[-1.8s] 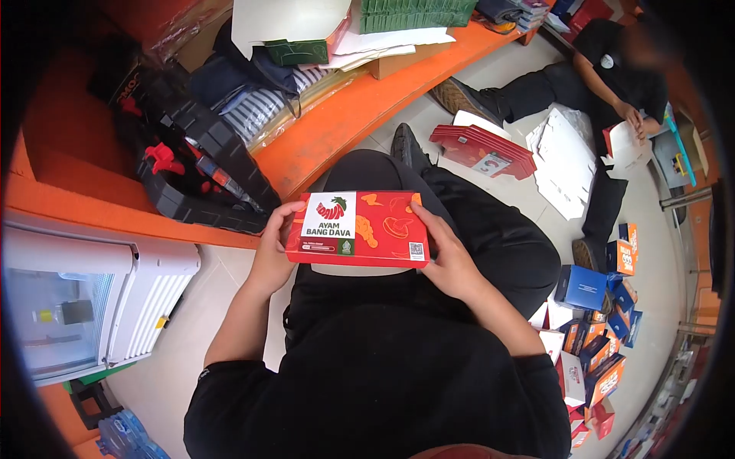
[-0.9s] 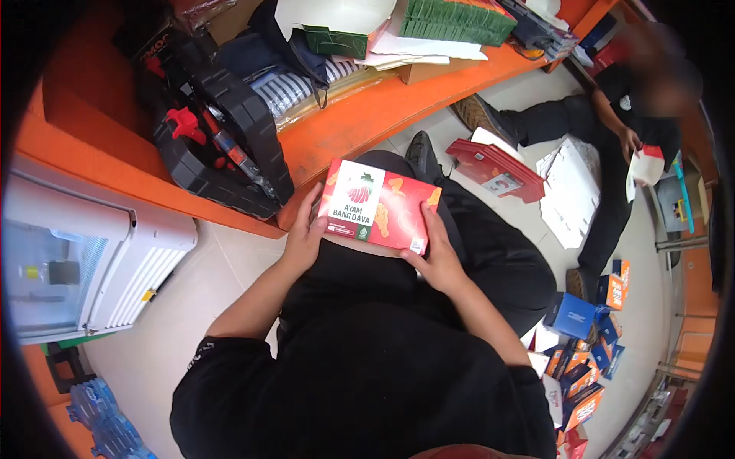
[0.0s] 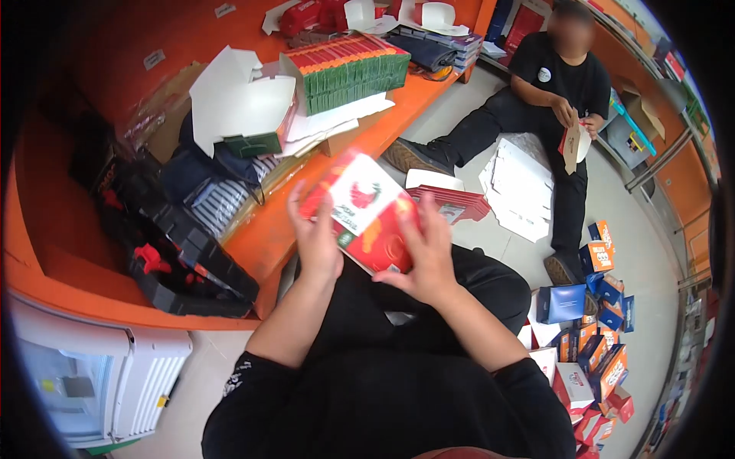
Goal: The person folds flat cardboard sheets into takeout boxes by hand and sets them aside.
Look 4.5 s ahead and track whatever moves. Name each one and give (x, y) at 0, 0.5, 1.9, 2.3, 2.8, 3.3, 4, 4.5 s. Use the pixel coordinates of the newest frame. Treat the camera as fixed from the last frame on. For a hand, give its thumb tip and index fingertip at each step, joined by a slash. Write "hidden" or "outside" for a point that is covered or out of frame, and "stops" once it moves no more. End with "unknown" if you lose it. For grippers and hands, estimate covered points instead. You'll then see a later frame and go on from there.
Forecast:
red Ayam Bang Dava takeout box: (361, 213) (431, 219) (590, 429) stops
red Ayam Bang Dava takeout box: (450, 204) (450, 204) (423, 206) (405, 213) (413, 201) (415, 186) (391, 201) (398, 233)
left hand: (325, 195)/(311, 182) (358, 201)/(360, 188) (409, 224)/(410, 221) (422, 233)/(432, 216) (413, 230)/(421, 224) (404, 230)/(385, 191) (318, 196)/(340, 188) (333, 208)/(339, 198)
right hand: (378, 277)/(398, 213) (462, 242)/(481, 203) (455, 211)/(453, 211) (438, 207)/(439, 209) (455, 195)/(452, 192) (490, 190)/(494, 167) (498, 195)/(479, 175) (477, 201)/(464, 191)

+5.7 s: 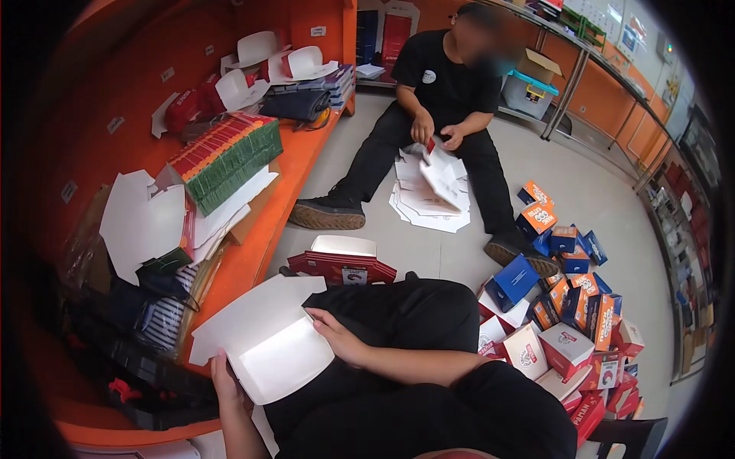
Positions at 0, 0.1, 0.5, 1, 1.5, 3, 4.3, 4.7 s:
red Ayam Bang Dava takeout box: (273, 344) (275, 347) (249, 335) (312, 348) (318, 339) (254, 370) (288, 388) (284, 380)
left hand: (219, 349)/(230, 341) (215, 345)/(227, 339) (209, 335)/(227, 327) (264, 314)/(273, 308) (256, 327)/(258, 315) (209, 349)/(205, 336) (256, 371)/(250, 368) (230, 365)/(211, 343)
right hand: (313, 321)/(303, 312) (315, 322)/(302, 313) (335, 292)/(309, 303) (374, 340)/(320, 277) (335, 311)/(326, 289) (279, 316)/(272, 306) (286, 358)/(276, 351) (298, 324)/(283, 310)

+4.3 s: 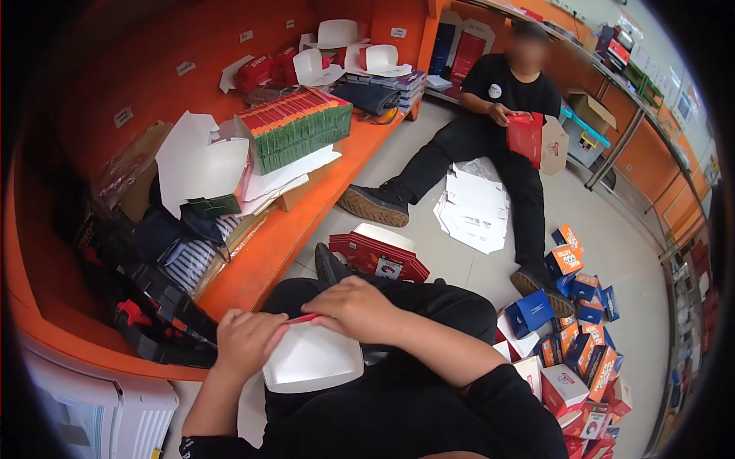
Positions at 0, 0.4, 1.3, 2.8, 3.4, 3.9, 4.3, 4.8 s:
red Ayam Bang Dava takeout box: (312, 350) (310, 342) (301, 316) (297, 318) (303, 305) (305, 308) (293, 300) (299, 303)
left hand: (285, 326)/(280, 321) (258, 316)/(246, 289) (265, 336)/(250, 307) (268, 343)/(245, 317) (313, 342)/(289, 298) (284, 308)/(268, 286) (270, 304)/(243, 296) (261, 307)/(255, 298)
right hand: (320, 320)/(312, 312) (340, 291)/(329, 274) (332, 310)/(328, 284) (331, 329)/(336, 291) (311, 342)/(294, 290) (311, 338)/(293, 291) (324, 339)/(309, 299) (328, 323)/(335, 286)

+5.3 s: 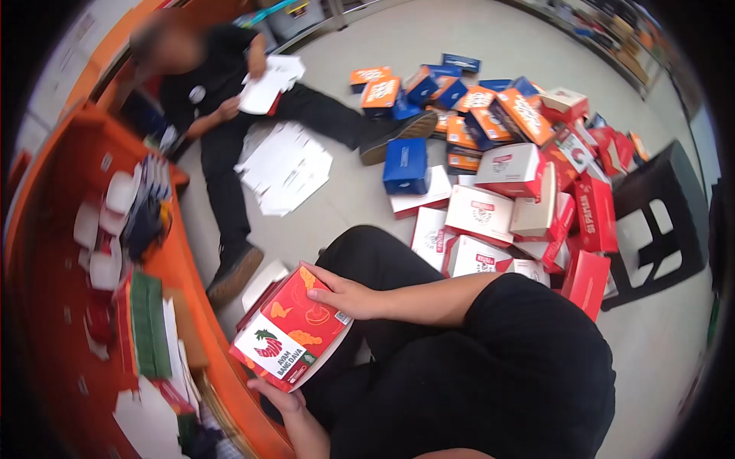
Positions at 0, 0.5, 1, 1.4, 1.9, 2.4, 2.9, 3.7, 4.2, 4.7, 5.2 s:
red Ayam Bang Dava takeout box: (292, 328) (392, 129) (538, 113) (527, 92) stops
red Ayam Bang Dava takeout box: (278, 303) (278, 303) (278, 303) (278, 303) (278, 303) (272, 309) (273, 299) (244, 281) (214, 338) (255, 349) (268, 347)
left hand: (245, 383)/(253, 348) (250, 305)/(248, 283) (263, 338)/(264, 330) (266, 337)/(264, 330) (247, 326)/(236, 328) (247, 334)/(235, 336) (249, 319)/(223, 325) (238, 338)/(201, 342) (224, 401)/(209, 388) (228, 409)/(228, 387) (254, 454)/(213, 410)
right hand: (309, 294)/(302, 264) (450, 143)/(440, 142) (553, 132)/(537, 139) (592, 143)/(588, 141) (486, 109)/(483, 102) (267, 296)/(265, 290) (262, 304)/(263, 302) (219, 261)/(213, 260) (217, 386)/(198, 369) (215, 322)/(211, 316) (233, 292)/(236, 306)

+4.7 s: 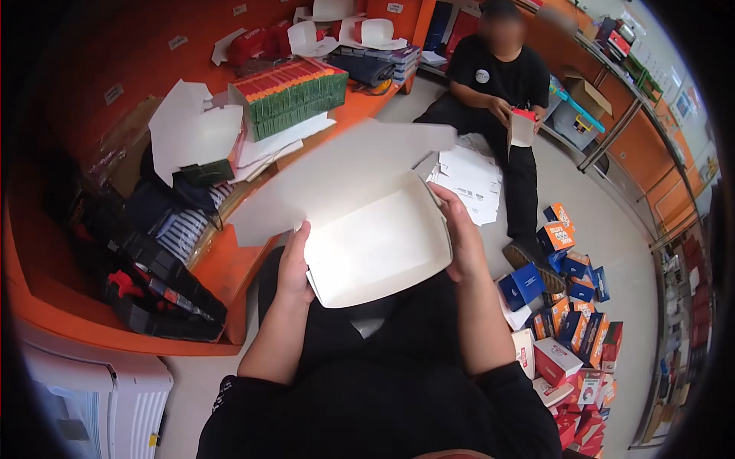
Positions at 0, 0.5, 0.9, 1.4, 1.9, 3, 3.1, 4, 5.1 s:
red Ayam Bang Dava takeout box: (370, 229) (387, 244) (376, 238) (370, 249) (388, 294) (375, 254) (361, 247) (299, 286) (293, 296)
left hand: (304, 222)/(324, 215) (320, 280)/(316, 208) (309, 241)/(309, 208) (311, 237)/(327, 221) (347, 246)/(370, 250) (335, 211)/(322, 193) (323, 194)/(318, 184) (239, 257)/(240, 245) (259, 277)/(255, 270)
right hand: (454, 199)/(428, 186) (463, 205)/(433, 205) (462, 210)/(432, 199) (447, 231)/(423, 218) (505, 286)/(435, 241) (411, 199)/(400, 203) (396, 208)/(389, 207) (325, 222)/(319, 210) (315, 253)/(311, 244)

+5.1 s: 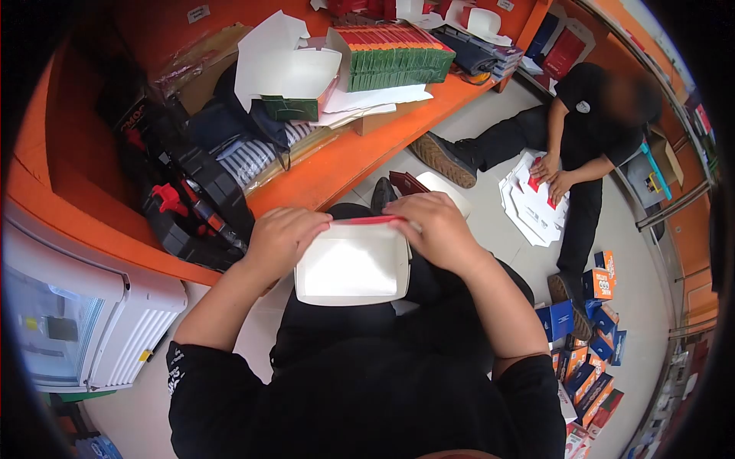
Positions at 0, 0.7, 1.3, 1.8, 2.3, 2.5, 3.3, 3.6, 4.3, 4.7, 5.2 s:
red Ayam Bang Dava takeout box: (351, 259) (369, 252) (366, 254) (350, 258) (348, 256) (350, 247) (354, 239) (351, 238) (359, 231) (359, 224) (354, 225)
left hand: (326, 231)/(324, 221) (294, 232)/(310, 211) (324, 267)/(317, 237) (313, 291)/(305, 241) (317, 266)/(297, 229) (318, 274)/(293, 215) (326, 274)/(304, 214) (316, 247)/(301, 217) (336, 247)/(320, 210) (342, 234)/(328, 199) (313, 219)/(310, 207)
right hand: (394, 223)/(392, 213) (430, 222)/(416, 210) (401, 266)/(408, 228) (400, 286)/(394, 237) (377, 280)/(403, 233) (381, 267)/(402, 228) (384, 253)/(407, 221) (378, 264)/(406, 221) (384, 275)/(424, 222) (364, 262)/(358, 224) (375, 271)/(367, 228)

